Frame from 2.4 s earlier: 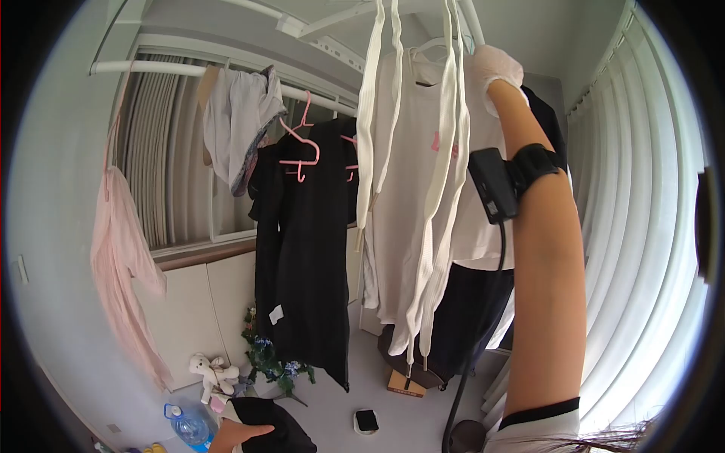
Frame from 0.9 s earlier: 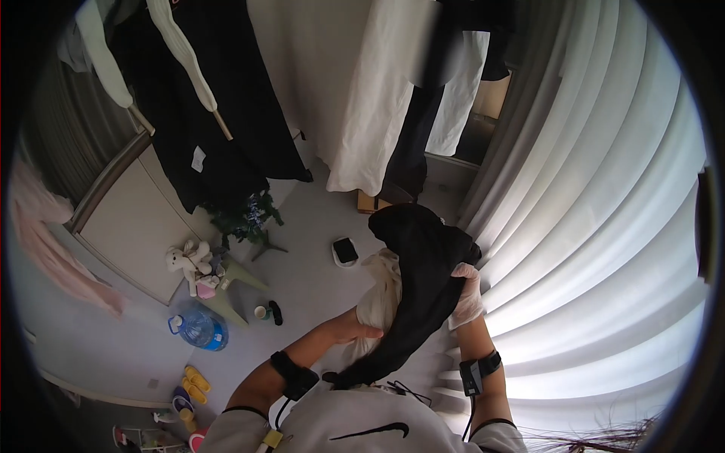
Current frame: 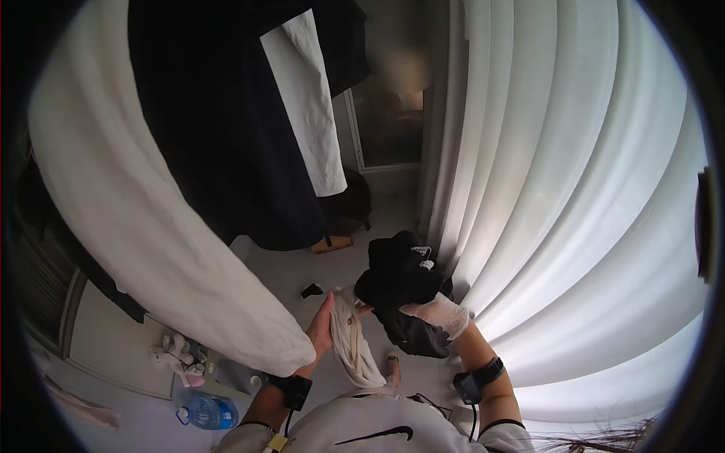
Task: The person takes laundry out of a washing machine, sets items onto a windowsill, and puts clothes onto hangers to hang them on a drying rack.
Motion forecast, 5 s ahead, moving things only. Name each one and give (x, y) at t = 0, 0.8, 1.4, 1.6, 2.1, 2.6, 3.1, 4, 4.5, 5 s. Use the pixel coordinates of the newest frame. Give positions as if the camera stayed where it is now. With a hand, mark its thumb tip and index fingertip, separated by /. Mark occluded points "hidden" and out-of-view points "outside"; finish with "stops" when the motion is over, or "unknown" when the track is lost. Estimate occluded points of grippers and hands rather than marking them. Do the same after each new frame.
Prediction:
black drawstring pants: (402, 289) (363, 250) (383, 217) (394, 200) (363, 227) (360, 244) (351, 257) (340, 211) (377, 193) (381, 198)
white shorts: (353, 340) (351, 246) (350, 179) (364, 164) (352, 216) (350, 237) (367, 259) (334, 171) (351, 171) (347, 193)
teal plastic hanger: hidden hidden outside outside outside outside outside (346, 97) (375, 135) (385, 129)
left hand: (329, 289)/(355, 292) (348, 230)/(351, 224) (362, 170)/(350, 172) (386, 148)/(358, 146) (330, 182)/(329, 181) (336, 214)/(330, 210) (317, 217)/(313, 222) (308, 148)/(305, 145) (316, 139)/(307, 135) (320, 163)/(314, 156)
right hand: (404, 307)/(395, 289) (418, 207)/(405, 188) (397, 160)/(380, 161) (390, 152)/(374, 158) outside outside outside (387, 96)/(384, 112) (393, 124)/(399, 131) (396, 119)/(403, 124)

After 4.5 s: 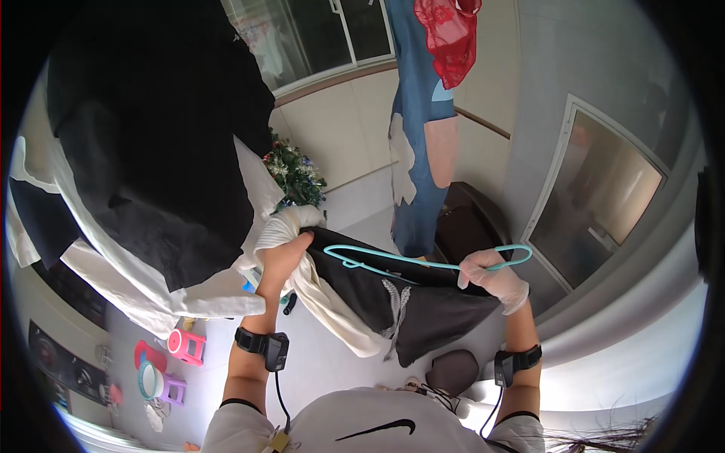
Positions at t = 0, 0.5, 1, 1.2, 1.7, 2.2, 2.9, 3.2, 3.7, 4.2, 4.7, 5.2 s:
black drawstring pants: (402, 306) (410, 311) (421, 310) (427, 306) (419, 308) (410, 196) (258, 22) (361, 240) stops
white shorts: (312, 283) (302, 293) (311, 279) (310, 276) (292, 276) (301, 310) (277, 311) (261, 319) (272, 315) (283, 312) (276, 329) (302, 338)
teal plastic hanger: (419, 260) (412, 271) (382, 264) (371, 261) (345, 235) (250, 48) hidden hidden hidden hidden hidden hidden
pink plastic hanger: hidden hidden hidden hidden hidden hidden hidden hidden hidden hidden outside (419, 208)
left hand: (308, 228)/(310, 215) (311, 249)/(318, 236) (326, 247)/(325, 232) (326, 249)/(326, 236) (292, 218)/(295, 207) (278, 268)/(281, 258) (268, 290)/(271, 282) (256, 297)/(261, 291) (257, 294)/(265, 293) (275, 302)/(285, 301) (273, 320)/(280, 314) (297, 325)/(310, 323)
right hand: (464, 264)/(464, 279) (449, 269)/(457, 281) (387, 265)/(391, 274) (381, 265)/(377, 270) (429, 311)/(408, 287) (372, 65)/(348, 41) unknown

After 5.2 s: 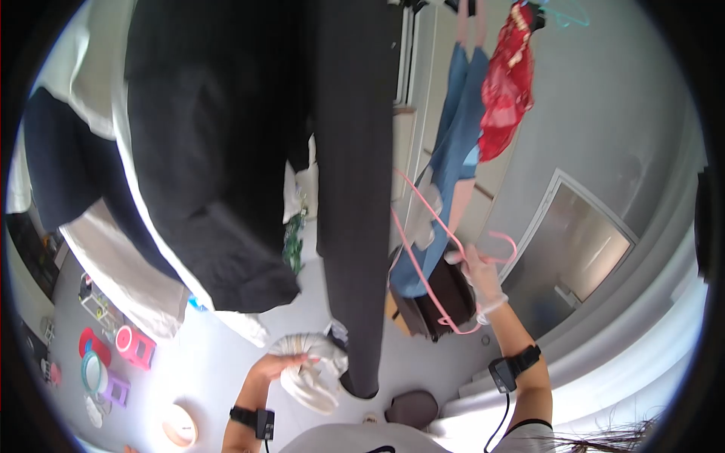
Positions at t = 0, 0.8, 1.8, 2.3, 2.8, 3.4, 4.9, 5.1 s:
white shorts: (308, 365) (256, 363) (272, 367) (278, 359) (266, 382) (262, 397) (257, 380) (260, 382)
pink plastic hanger: (442, 255) (349, 415) (312, 372) (312, 352) (295, 368) (323, 358) (295, 355) (298, 350)
left hand: (306, 351)/(316, 351) (270, 382)/(266, 363) (262, 381)/(267, 377) (278, 373)/(271, 362) (279, 379)/(268, 365) (219, 375)/(214, 369) (216, 357)/(214, 353) (224, 358)/(221, 354)
right hand: (469, 242)/(454, 257) (344, 400)/(349, 409) (289, 373)/(277, 366) (298, 358)/(287, 347) (293, 378)/(287, 377) (316, 350)/(311, 342) (292, 334)/(290, 340) (302, 329)/(299, 336)

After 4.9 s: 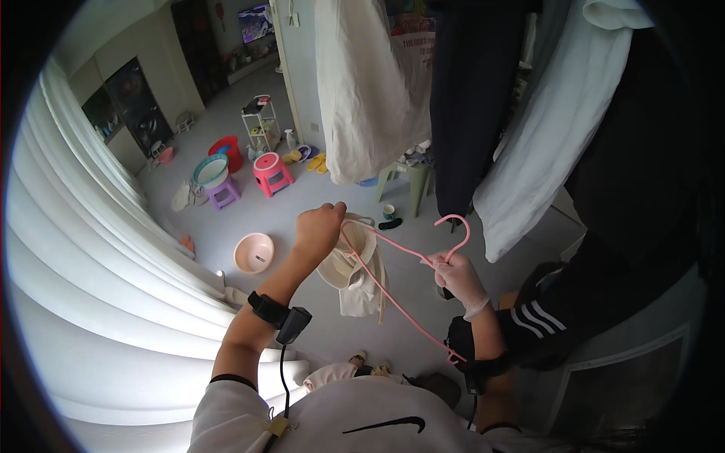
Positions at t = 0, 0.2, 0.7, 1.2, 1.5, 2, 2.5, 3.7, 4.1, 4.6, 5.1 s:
white shorts: (355, 270) (355, 274) (349, 283) (343, 286) (341, 275) (354, 275) (365, 305) (396, 281) (399, 290) (406, 299) (394, 309)
pink plastic hanger: (413, 277) (421, 276) (439, 292) (395, 277) (417, 271) (439, 199) (380, 240) (433, 261) (434, 264) (449, 274) (423, 284)
left hand: (335, 216)/(336, 211) (341, 223)/(343, 217) (345, 236)/(346, 229) (355, 238)/(351, 231) (380, 244)/(376, 231) (387, 202)/(384, 202) (328, 236)/(327, 238) (362, 231)/(359, 203) (362, 229)/(362, 221) (342, 218)/(346, 209) (395, 274)/(391, 267)
right hand: (434, 255)/(426, 259) (449, 258)/(438, 263) (453, 274)/(445, 280) (403, 263)/(403, 264) (425, 260)/(416, 253) (362, 302)/(367, 276) (434, 318)/(430, 306) (433, 260)/(433, 272) (435, 267)/(428, 271) (448, 273)/(441, 276) (442, 282)/(435, 274)

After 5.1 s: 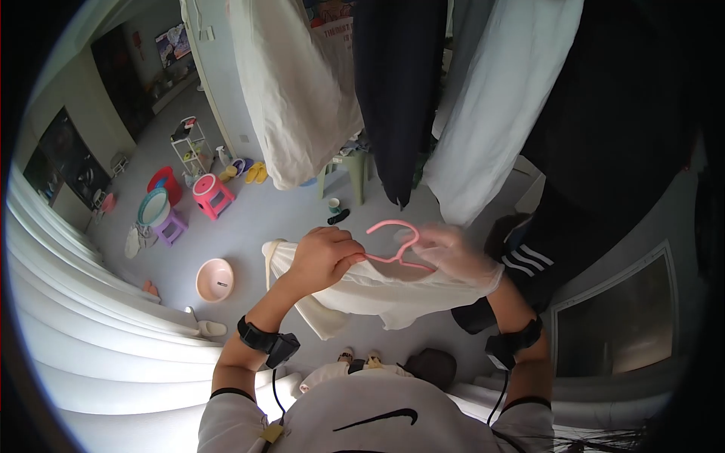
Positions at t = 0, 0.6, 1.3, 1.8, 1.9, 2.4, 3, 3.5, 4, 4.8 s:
black drawstring pants: (578, 226) (578, 226) (578, 226) (578, 226) (578, 226) (578, 226) (578, 226) (602, 145) (506, 199) (544, 40)
white shorts: (374, 292) (379, 275) (355, 274) (384, 260) (389, 264) (426, 286) (508, 337) (554, 386) (635, 314) (627, 129)
pink plastic hanger: (397, 258) (370, 239) (367, 245) (444, 231) (446, 239) (495, 274) (560, 324) (609, 357) (668, 221) hidden
left hand: (364, 256)/(357, 249) (348, 243)/(337, 245) (337, 238)/(331, 235) (307, 198)/(306, 183) (310, 189)/(312, 190) (366, 174)/(371, 189) (529, 269)/(527, 263) (600, 221)/(605, 170) (546, 154)/(537, 132) (506, 149)/(488, 80)
right hand: (416, 251)/(405, 246) (458, 236)/(463, 226) (448, 256)/(443, 230) (483, 264)/(480, 261) (480, 275)/(475, 266) (499, 300)/(500, 290) (549, 409)/(551, 394) outside/(580, 438) (683, 336)/(677, 297) unknown

